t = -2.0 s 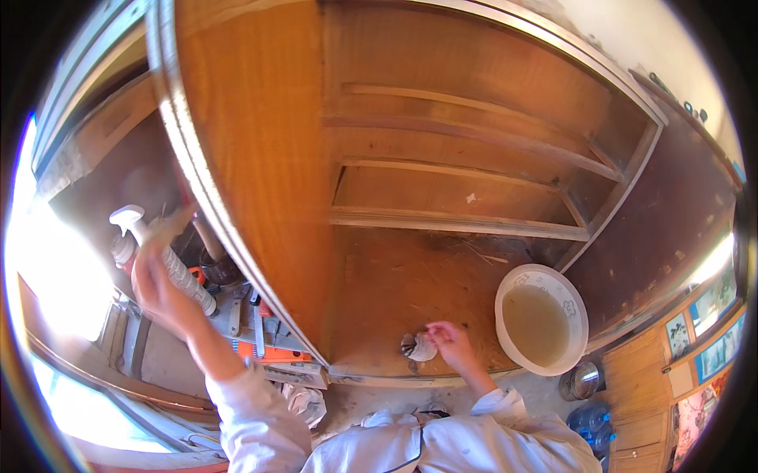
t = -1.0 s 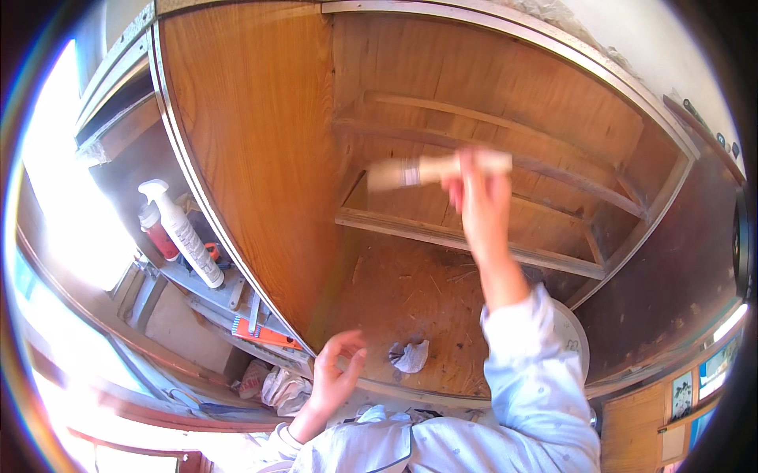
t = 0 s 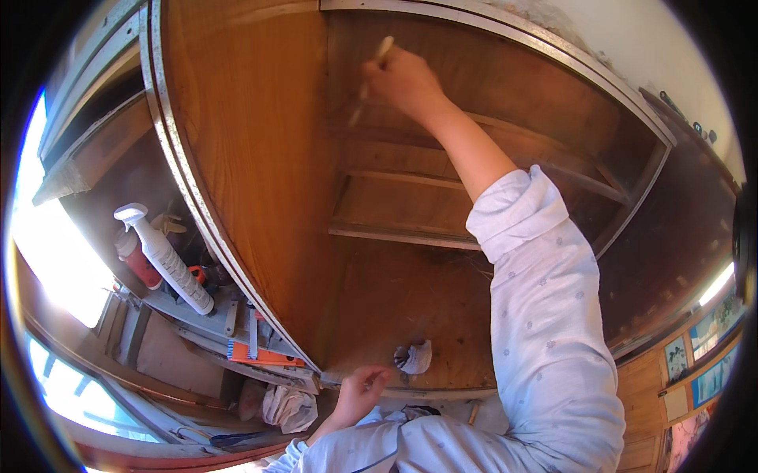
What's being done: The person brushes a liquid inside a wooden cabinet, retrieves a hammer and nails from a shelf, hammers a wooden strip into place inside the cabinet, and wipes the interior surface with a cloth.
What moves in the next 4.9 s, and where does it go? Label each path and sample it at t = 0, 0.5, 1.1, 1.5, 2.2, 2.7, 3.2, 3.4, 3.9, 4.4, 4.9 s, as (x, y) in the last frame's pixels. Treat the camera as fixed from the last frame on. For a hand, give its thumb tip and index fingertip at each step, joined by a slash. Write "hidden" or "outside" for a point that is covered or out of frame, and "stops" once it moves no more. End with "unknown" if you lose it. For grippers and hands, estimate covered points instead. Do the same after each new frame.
wooden-handled paintbrush: (370, 80) (463, 100) (531, 124) (554, 137) (633, 175) (637, 180) (625, 158) (619, 156) (607, 150) (615, 151) (627, 167)
left hand: (382, 378)/(384, 373) (390, 376)/(392, 372) (413, 376)/(415, 373) (450, 373)/(450, 370) (447, 362)/(448, 360) (444, 363)/(446, 361) (452, 360)/(452, 359) (450, 359)/(450, 357) (458, 355)/(458, 354) stops
right hand: (368, 68)/(377, 73) (444, 85)/(461, 89) (531, 119)/(535, 121) (562, 132)/(557, 137) (628, 168)/(633, 168) (632, 176)/(634, 176) (623, 160)/(621, 159) (619, 156)/(619, 154) (610, 147)/(609, 148) (618, 147)/(617, 154) (625, 156)/(628, 165)

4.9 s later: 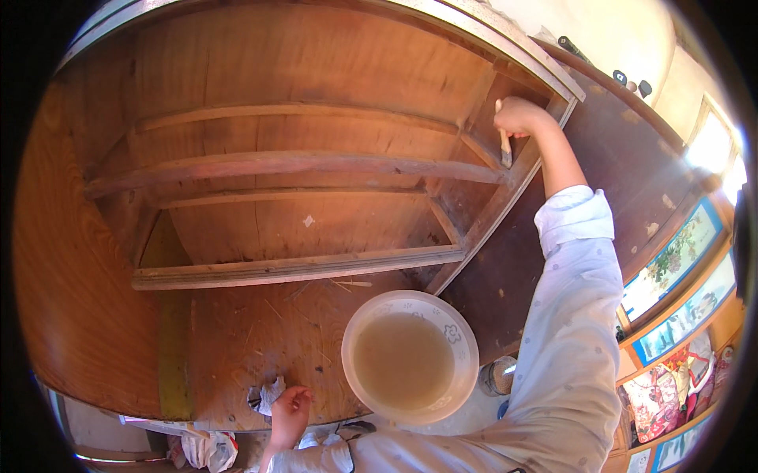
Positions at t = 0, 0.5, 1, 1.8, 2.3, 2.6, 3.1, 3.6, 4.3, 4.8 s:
wooden-handled paintbrush: (503, 135) (505, 125) (505, 127) (506, 296) (492, 317) (484, 315) (486, 310) (478, 112) (404, 93) (334, 70)
left hand: (305, 397)/(309, 393) (304, 398)/(307, 394) (299, 398)/(302, 395) (499, 146)/(494, 143) (489, 162)/(482, 157) (492, 165)/(487, 159) (472, 137)/(463, 136) (253, 283)/(251, 277) (273, 359)/(274, 354) (259, 371)/(259, 367)
right hand: (499, 120)/(506, 131) (511, 111)/(512, 114) (505, 111)/(514, 116) (517, 303)/(516, 299) (497, 325)/(497, 321) (491, 321)/(492, 317) (497, 317)/(495, 314) (485, 106)/(482, 112) (410, 76)/(411, 93) (324, 51)/(339, 62)

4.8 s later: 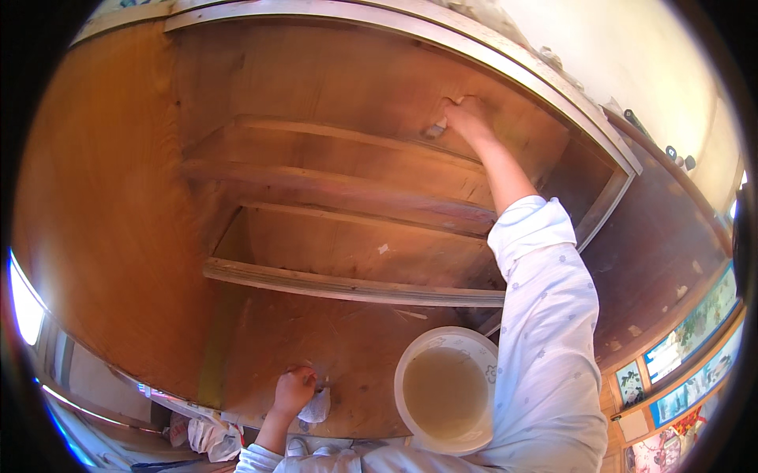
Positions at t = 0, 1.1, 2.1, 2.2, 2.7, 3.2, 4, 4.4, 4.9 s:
wooden-handled paintbrush: (444, 119) (268, 97) (307, 112) (331, 114) (456, 143) (497, 194) (437, 245) (381, 207) (326, 190)
left hand: (313, 379)/(314, 375) (292, 398)/(286, 397) (297, 414)/(295, 409) (298, 415)/(296, 411) (306, 416)/(303, 403) (303, 415)/(296, 400) (300, 427)/(297, 417) (292, 437)/(287, 429) (296, 426)/(294, 417)
right hand: (439, 100)/(448, 112) (263, 75)/(272, 83) (272, 82)/(287, 77) (277, 81)/(293, 74) (450, 123)/(461, 127) (520, 202)/(513, 196) (435, 247)/(435, 244) (373, 201)/(380, 198) (336, 189)/(337, 197)

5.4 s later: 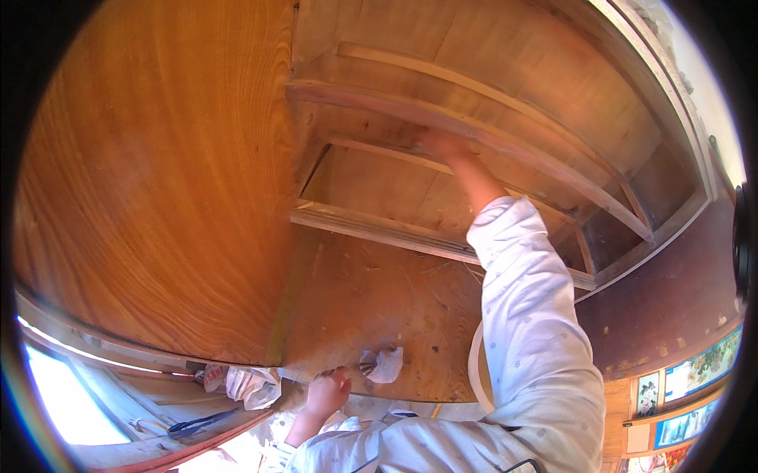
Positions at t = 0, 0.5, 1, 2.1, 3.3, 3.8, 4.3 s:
wooden-handled paintbrush: (415, 140) (396, 132) (350, 125) (320, 155) (357, 129) (345, 143) (490, 243)
left hand: (346, 383)/(345, 373) (348, 378)/(347, 373) (340, 380)/(336, 376) (351, 383)/(348, 376) (346, 384)/(343, 380) (343, 321)/(337, 302) (321, 181)/(326, 169)
right hand: (418, 132)/(418, 127) (403, 120)/(403, 122) (354, 129)/(357, 117) (322, 146)/(325, 145) (340, 137)/(352, 138) (346, 135)/(349, 131) (502, 265)/(501, 248)

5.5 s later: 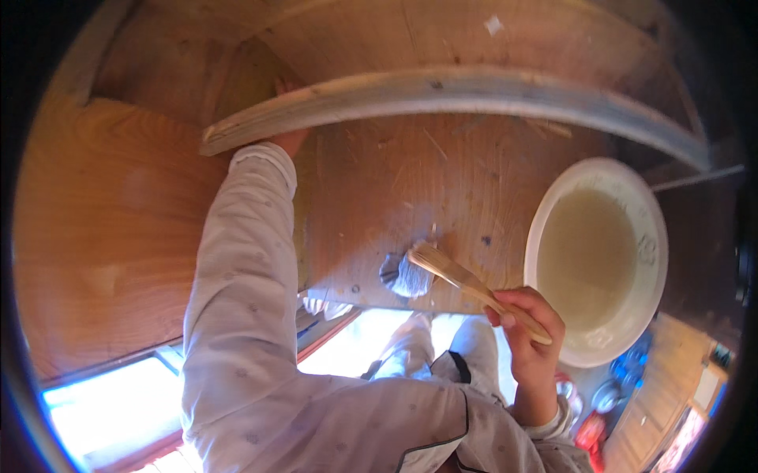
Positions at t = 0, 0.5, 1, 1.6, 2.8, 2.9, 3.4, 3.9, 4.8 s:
wooden-handled paintbrush: (474, 287) (464, 288) (473, 247) stops
left hand: (309, 107)/(304, 84) (313, 116)/(308, 94) (352, 293)/(350, 282) (415, 421)/(412, 417) (449, 451)/(451, 446) (450, 450)/(452, 445) (490, 439)/(490, 434) (518, 423)/(519, 418) (482, 453)/(484, 449)
right hand: (503, 314)/(500, 297) (471, 312)/(476, 296) (467, 275)/(473, 256) (437, 367)/(436, 363) (414, 420)/(415, 416) (414, 419)/(414, 414) (404, 409)/(403, 401) (401, 411)/(399, 405) (422, 409)/(425, 402)

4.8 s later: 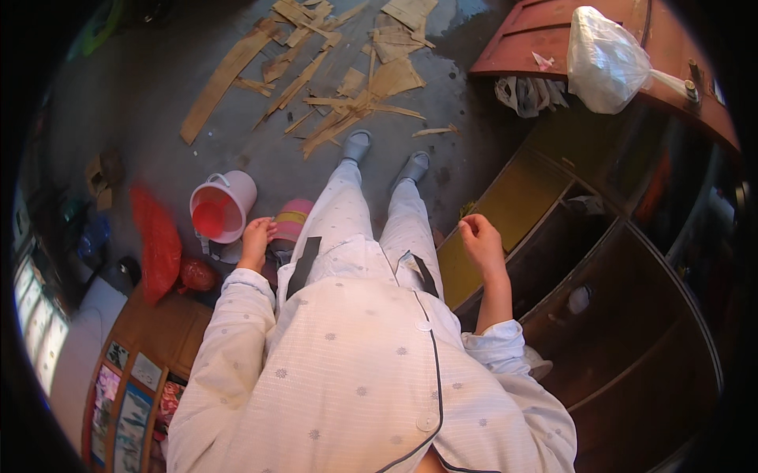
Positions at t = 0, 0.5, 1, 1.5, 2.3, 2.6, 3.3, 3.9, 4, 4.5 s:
white spray bottle: hidden hidden (727, 210) (727, 210) (727, 210) (727, 210) (727, 221) (711, 262) (712, 258) (725, 214)
left hand: (267, 219)/(271, 218) (266, 160)/(271, 162) (354, 110)/(355, 110) (483, 145)/(479, 143) (648, 123)/(649, 115) (634, 108)/(635, 98) (709, 200)/(720, 194) (700, 225)/(711, 218) (700, 226)/(711, 219) (707, 205)/(716, 197)
right hand: (463, 224)/(465, 224) (427, 254)/(429, 259) (433, 262)/(435, 261) (488, 237)/(488, 233) (586, 224)/(582, 221) (613, 197)/(608, 194) (616, 197)/(611, 194) (605, 200)/(600, 198) (605, 197)/(598, 196) (609, 200)/(604, 199)

